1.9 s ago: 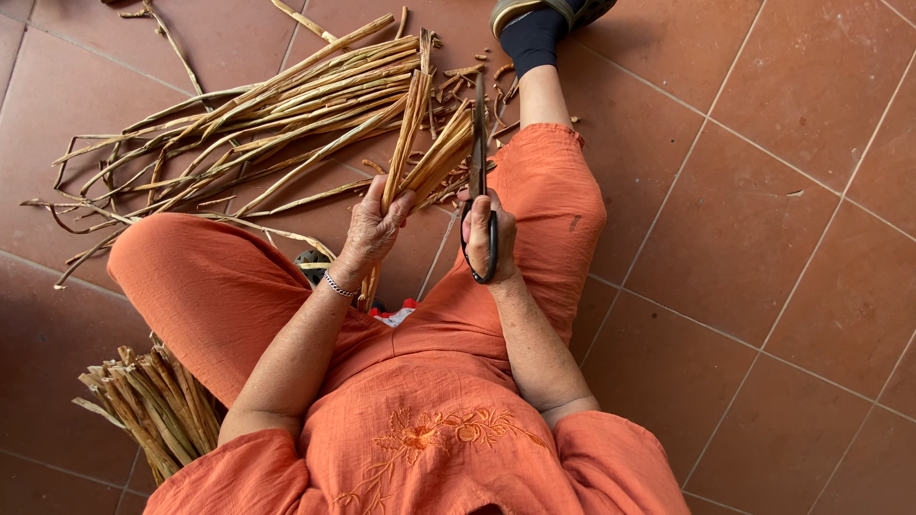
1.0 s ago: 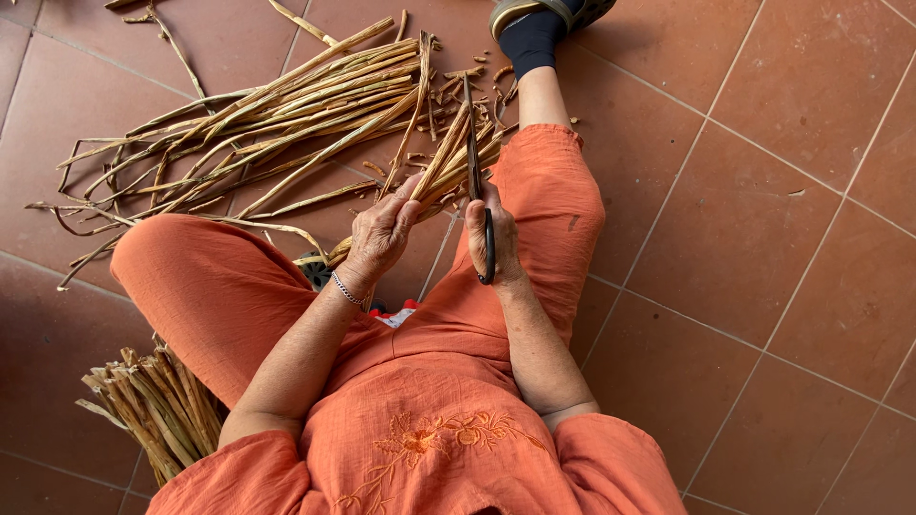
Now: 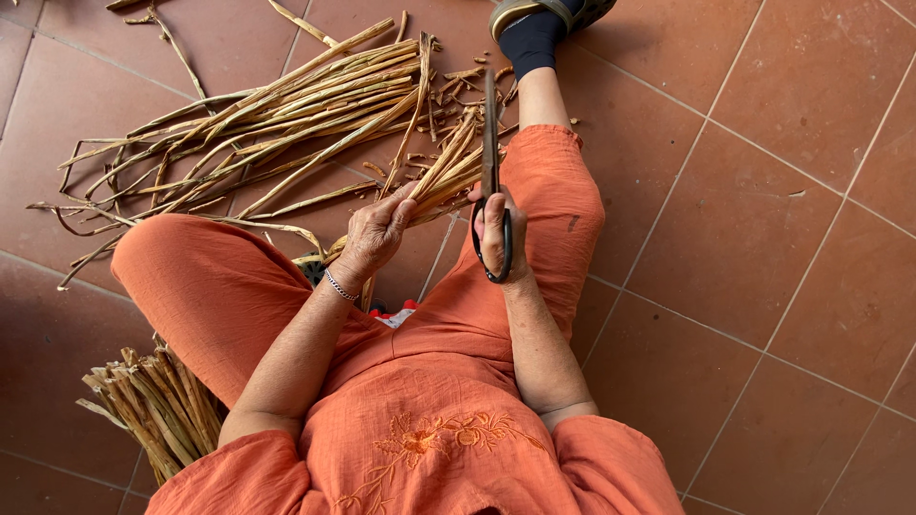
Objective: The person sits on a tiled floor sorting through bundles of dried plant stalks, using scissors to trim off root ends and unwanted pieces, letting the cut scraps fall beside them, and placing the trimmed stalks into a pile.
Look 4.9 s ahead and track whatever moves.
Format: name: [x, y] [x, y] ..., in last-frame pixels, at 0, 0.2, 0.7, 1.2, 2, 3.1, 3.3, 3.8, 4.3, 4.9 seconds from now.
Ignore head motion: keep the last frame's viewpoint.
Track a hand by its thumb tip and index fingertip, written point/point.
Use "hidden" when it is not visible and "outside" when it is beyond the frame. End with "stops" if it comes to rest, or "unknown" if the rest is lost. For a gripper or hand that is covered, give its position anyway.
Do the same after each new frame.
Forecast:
black-handled scissors: [491, 183] [515, 175] [497, 185] [565, 186] [517, 182] [471, 198] [481, 202] [524, 165] [537, 181] [550, 168]
thick bunch of dried stalks: [418, 199] [401, 194] [442, 215] [462, 200] [359, 170] [364, 156] [367, 156] [390, 178] [383, 179] [352, 194]
left hand: [410, 202]/[413, 180] [401, 191]/[397, 162] [438, 230]/[446, 188] [478, 292]/[475, 258] [252, 110]/[264, 106] [394, 170]/[398, 159] [389, 166]/[398, 156] [401, 188]/[411, 179] [379, 187]/[394, 181] [345, 197]/[372, 206]
right hand: [500, 195]/[475, 195] [511, 186]/[492, 175] [447, 208]/[463, 179] [519, 180]/[525, 176] [498, 185]/[501, 165] [482, 211]/[455, 207] [493, 211]/[465, 212] [530, 187]/[514, 150] [557, 195]/[510, 184] [574, 184]/[521, 167]

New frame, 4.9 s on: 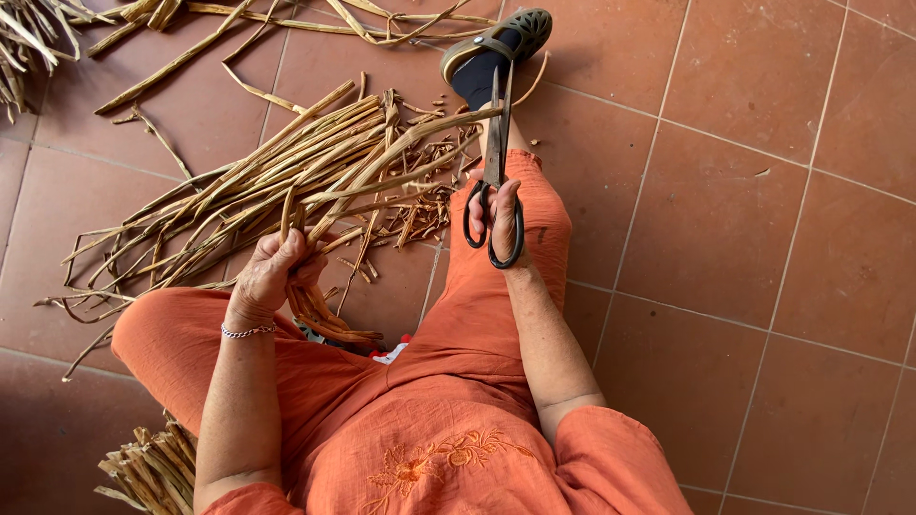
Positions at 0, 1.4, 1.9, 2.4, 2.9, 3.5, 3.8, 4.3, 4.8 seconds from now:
black-handled scissors: [495, 172] [469, 222] [485, 209] [428, 265] [434, 237] [472, 213] [470, 196] [464, 174] [461, 177]
thick bunch of dried stalks: [301, 229] [283, 217] [289, 221] [277, 223] [290, 224] [200, 194] [23, 281] outside outside
left hand: [293, 232]/[324, 238] [266, 206]/[312, 218] [273, 208]/[314, 222] [255, 211]/[302, 219] [272, 214]/[317, 222] [205, 175]/[226, 182] outside/[7, 285] outside outside
right hand: [519, 181]/[469, 176] [477, 251]/[459, 211] [496, 226]/[465, 218] [458, 257]/[411, 271] [452, 236]/[418, 253] [486, 200]/[454, 220] [485, 176]/[454, 202] [473, 141]/[452, 179] [468, 142]/[451, 181]

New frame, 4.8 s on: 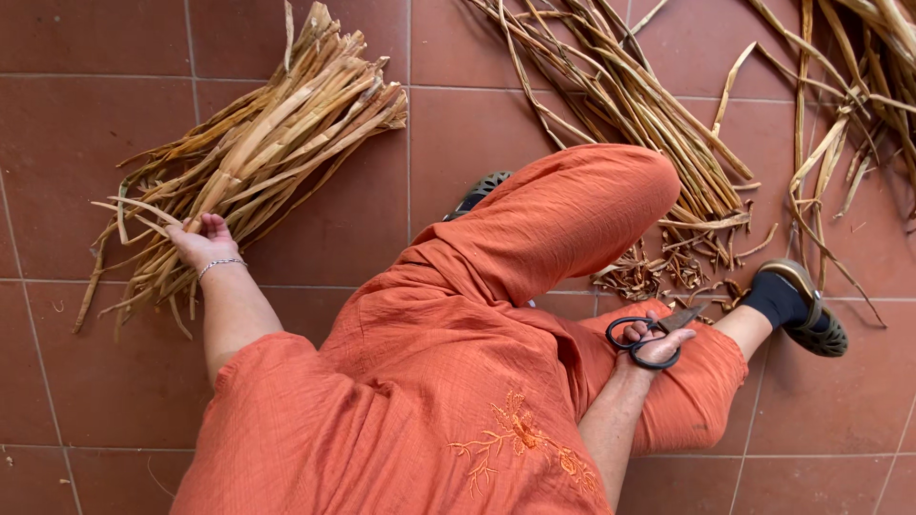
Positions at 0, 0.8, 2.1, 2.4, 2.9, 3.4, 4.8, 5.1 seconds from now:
black-handled scissors: [664, 326] [638, 327] [648, 352] [630, 323] [607, 315] [605, 316] [609, 322] [602, 313]
thin bunch of dried stalks: hidden hidden [586, 308] [600, 304] [584, 277] [582, 278] [552, 194] [575, 248]
left hand: [133, 212]/[175, 202] outside [563, 292]/[579, 298] [615, 304]/[617, 295] [625, 269]/[625, 269] [623, 277]/[618, 280] [602, 224]/[599, 219] [646, 274]/[637, 274]
right hand: [707, 334]/[654, 314] [665, 336]/[620, 312] [634, 323]/[640, 321] [597, 310]/[619, 309] [610, 325]/[603, 300] [606, 328]/[598, 305] [623, 333]/[585, 308] [613, 323]/[579, 304]

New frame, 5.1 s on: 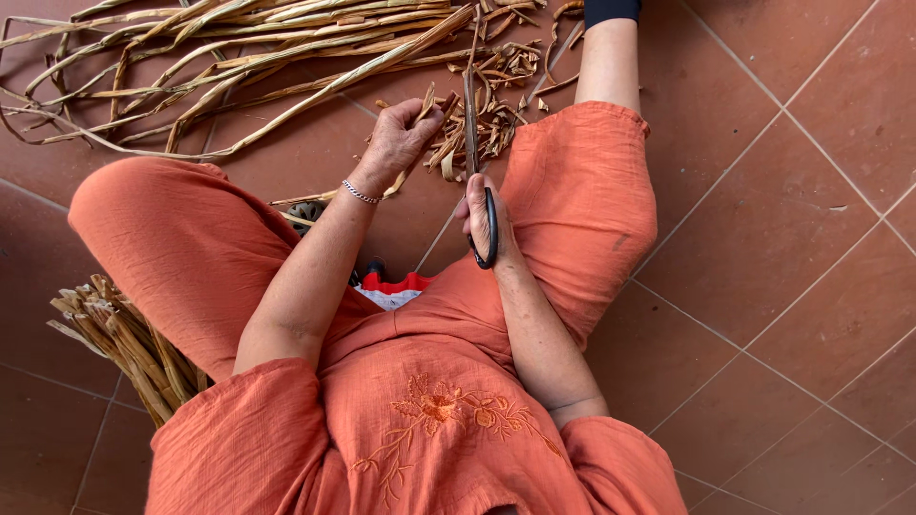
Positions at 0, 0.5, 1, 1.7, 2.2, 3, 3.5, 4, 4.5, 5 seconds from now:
black-handled scissors: [474, 172] [476, 172] [485, 166] [494, 172] [486, 167] [475, 159] [483, 162] [498, 168] [484, 164] [489, 153]
thin bunch of dried stalks: [375, 172] [398, 179] [391, 178] [376, 57] [382, 120] [404, 164] [401, 164] [356, 90] [348, 124] [366, 157]
left hand: [448, 105]/[450, 109] [455, 124]/[459, 128] [453, 115]/[459, 122] [440, 9]/outside [477, 43]/[471, 56] [464, 95]/[463, 106] [454, 93]/[454, 107] [427, 56]/[427, 32] [430, 62]/[412, 61] [449, 117]/[438, 113]
right hand: [479, 178]/[460, 181] [475, 183]/[468, 175] [491, 182]/[467, 185] [513, 179]/[469, 174] [492, 173]/[466, 177] [478, 172]/[470, 160] [489, 168]/[465, 173] [518, 170]/[474, 167] [495, 164]/[464, 169] [492, 159]/[471, 162]

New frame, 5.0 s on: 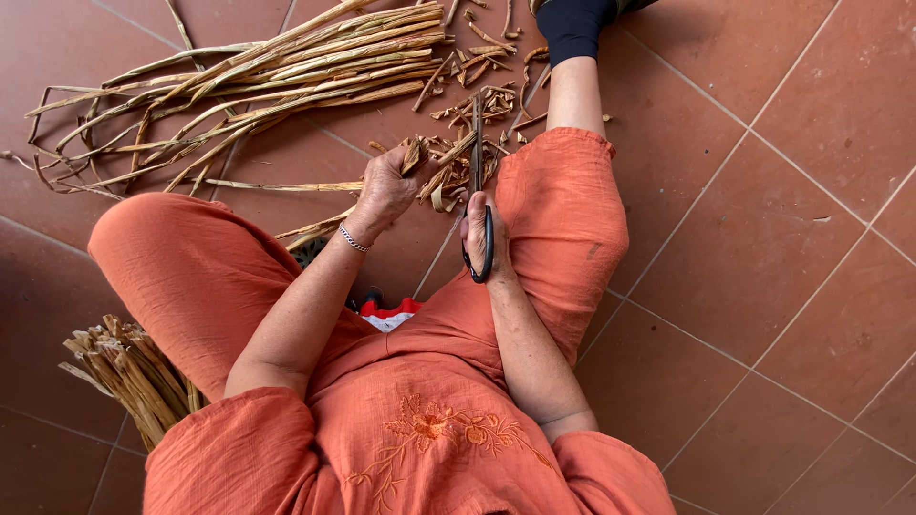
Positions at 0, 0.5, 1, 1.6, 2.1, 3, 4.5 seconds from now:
black-handled scissors: [477, 192] [461, 194] [460, 198] [458, 199] [459, 194] [453, 202] [493, 188]
thin bunch of dried stalks: [365, 200] [375, 207] [378, 210] [376, 211] [377, 210] [390, 209] [376, 230]
left hand: [438, 162]/[429, 159] [444, 151]/[445, 149] [442, 157]/[442, 159] [443, 162]/[443, 166] [439, 152]/[441, 155] [428, 151]/[430, 152] [452, 187]/[442, 167]
right hand: [478, 196]/[461, 201] [465, 205]/[454, 196] [461, 209]/[453, 201] [461, 209]/[450, 195] [462, 209]/[454, 183] [440, 221]/[456, 194] [459, 203]/[471, 182]

